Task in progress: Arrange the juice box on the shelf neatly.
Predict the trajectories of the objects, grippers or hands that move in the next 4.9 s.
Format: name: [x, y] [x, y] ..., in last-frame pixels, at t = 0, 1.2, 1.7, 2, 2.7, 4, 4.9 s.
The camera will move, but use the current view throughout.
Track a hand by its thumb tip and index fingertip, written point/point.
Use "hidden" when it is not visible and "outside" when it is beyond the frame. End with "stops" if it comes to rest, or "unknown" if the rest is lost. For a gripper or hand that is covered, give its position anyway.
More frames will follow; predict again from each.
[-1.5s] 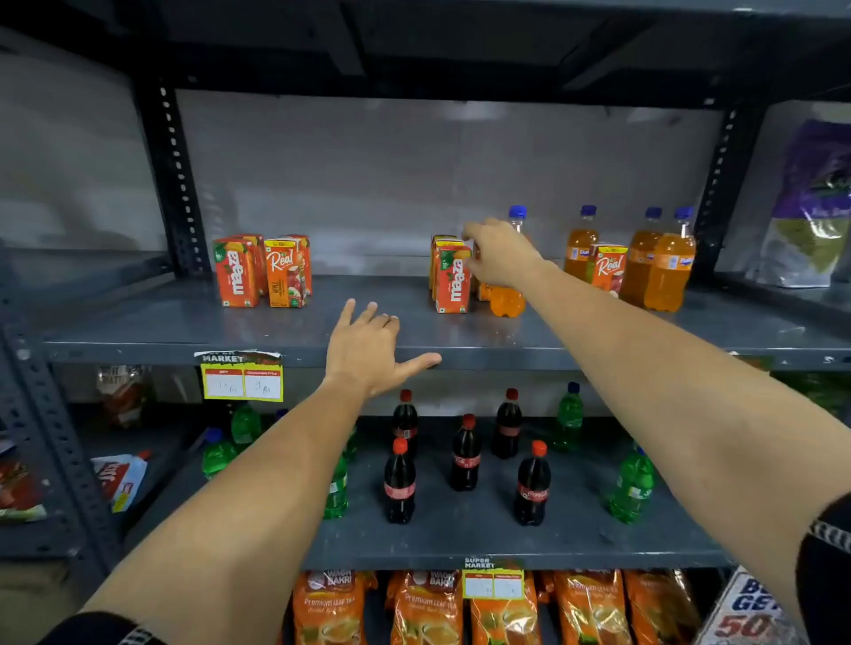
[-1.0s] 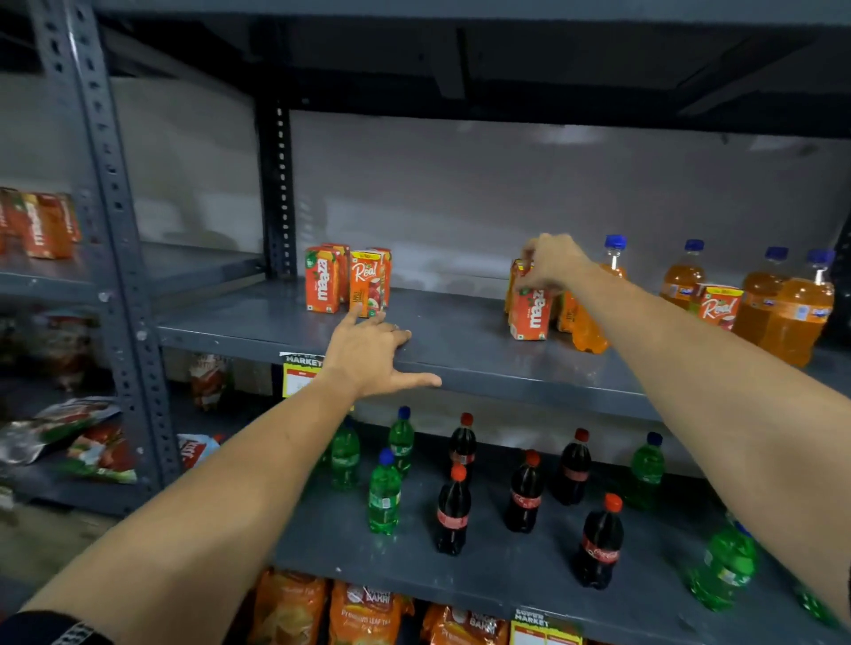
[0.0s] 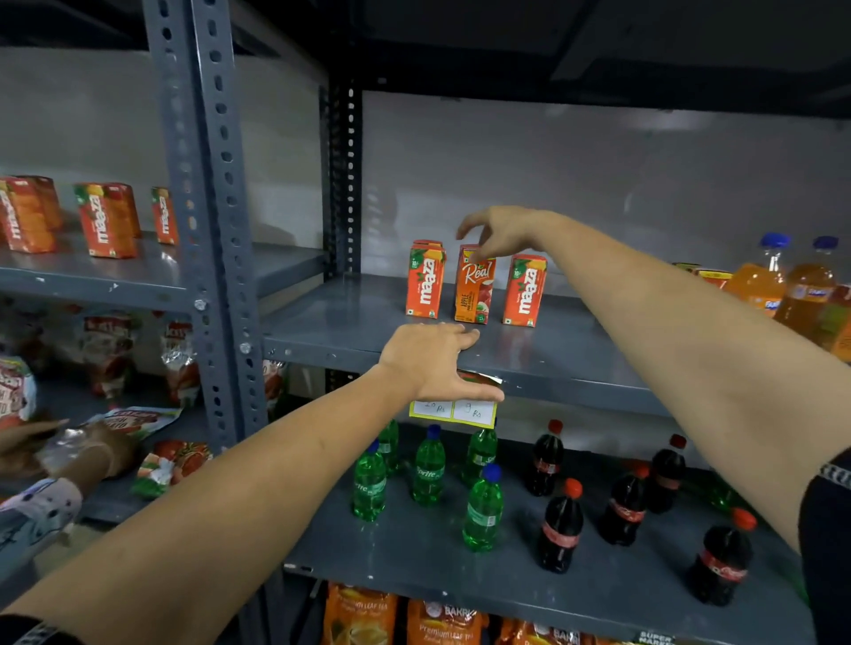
orange Real juice box: [473, 286] [662, 310] stops
orange Real juice box: [839, 323] [839, 323] [839, 323] [839, 323] [839, 323] [747, 318] hidden
orange Fanta bottle: [758, 287] [758, 287] [759, 309] [820, 316] [806, 299] stops
left hand: [499, 393]/[476, 326] [682, 406]/[615, 350] [790, 410]/[690, 387] [850, 401]/[744, 383] outside/[816, 376] [834, 423]/[735, 364] [444, 259]/[445, 235]
right hand: [472, 261]/[460, 240] [683, 284]/[657, 270] [789, 264]/[764, 259] [849, 260]/[822, 259] outside/[848, 250] [753, 295]/[722, 271] [545, 266]/[531, 245]

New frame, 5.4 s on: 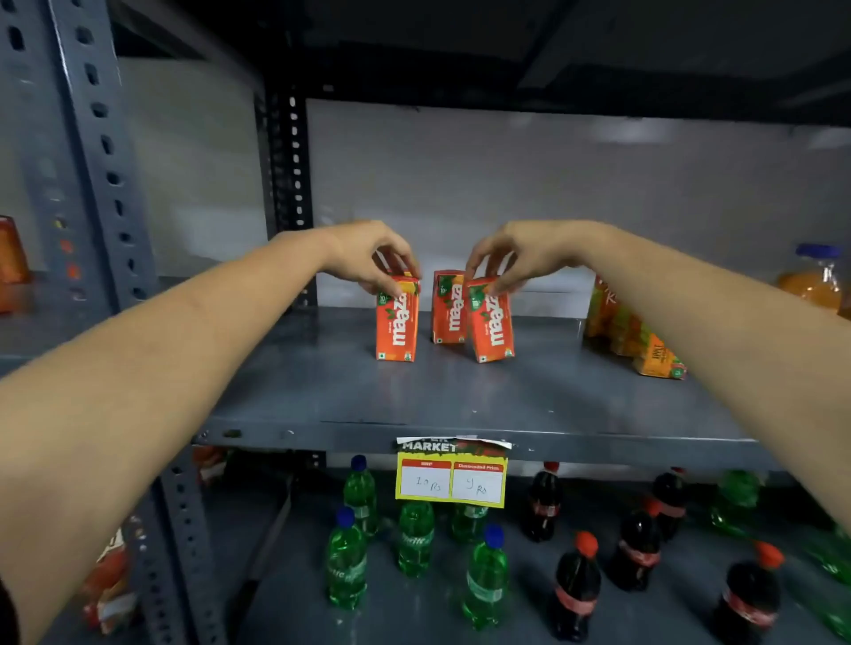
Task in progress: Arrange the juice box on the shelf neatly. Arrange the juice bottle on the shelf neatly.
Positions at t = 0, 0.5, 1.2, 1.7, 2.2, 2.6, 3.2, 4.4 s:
red Maaza juice box: [491, 321] [456, 322] stops
orange Real juice box: [660, 351] [660, 351] [660, 351] [660, 351] [660, 351] [660, 351] [660, 351] [670, 333]
orange Real juice box: hidden [748, 332] [748, 332] [748, 332] [748, 332] [748, 332] [748, 332] [777, 336]
left hand: [398, 295]/[417, 279] [402, 294]/[420, 279] [403, 332]/[392, 316] [400, 323]/[392, 299] [401, 319]/[391, 292] [401, 320]/[393, 294] [401, 313]/[371, 272] [701, 313]/[689, 290]
right hand: [486, 290]/[465, 276] [461, 295]/[445, 276] [454, 331]/[456, 312] [457, 327]/[457, 302] [457, 325]/[458, 300] [457, 326]/[458, 300] [508, 347]/[515, 327] [768, 314]/[743, 285]

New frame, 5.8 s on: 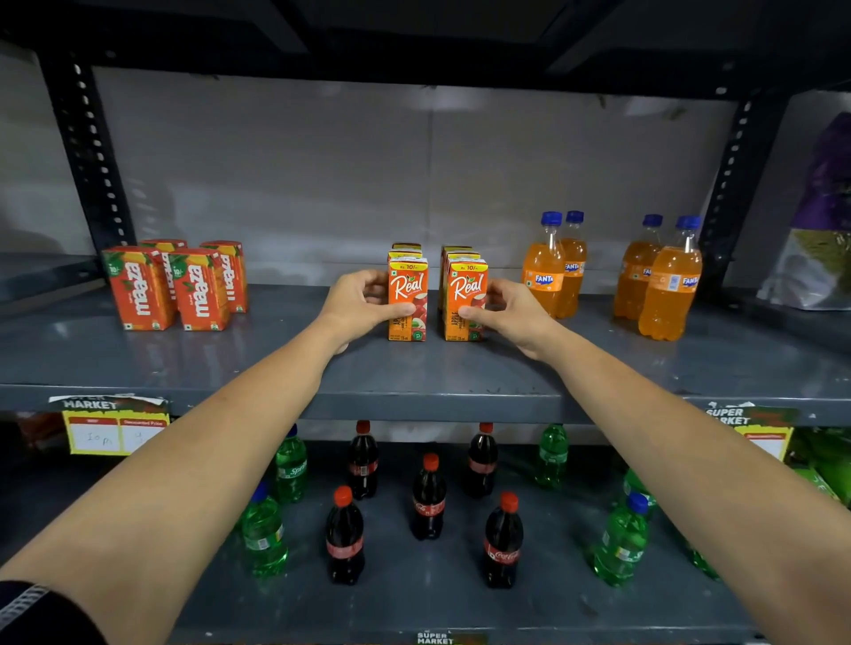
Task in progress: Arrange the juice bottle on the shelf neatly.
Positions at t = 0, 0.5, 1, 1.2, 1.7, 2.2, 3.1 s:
orange Fanta bottle: [544, 273] [544, 273] [544, 273] [544, 273] [602, 280] [592, 282] [591, 281]
left hand: [413, 305]/[394, 279] [420, 294]/[388, 270] [585, 371]/[554, 358] [609, 376]/[573, 353] [635, 373]/[588, 343] [639, 374]/[589, 345] [614, 303]/[574, 270]
right hand: [462, 309]/[473, 287] [505, 321]/[515, 310] [552, 235]/[575, 213] [535, 240]/[553, 217] [604, 238]/[612, 220] [599, 233]/[607, 227] [671, 284]/[671, 273]

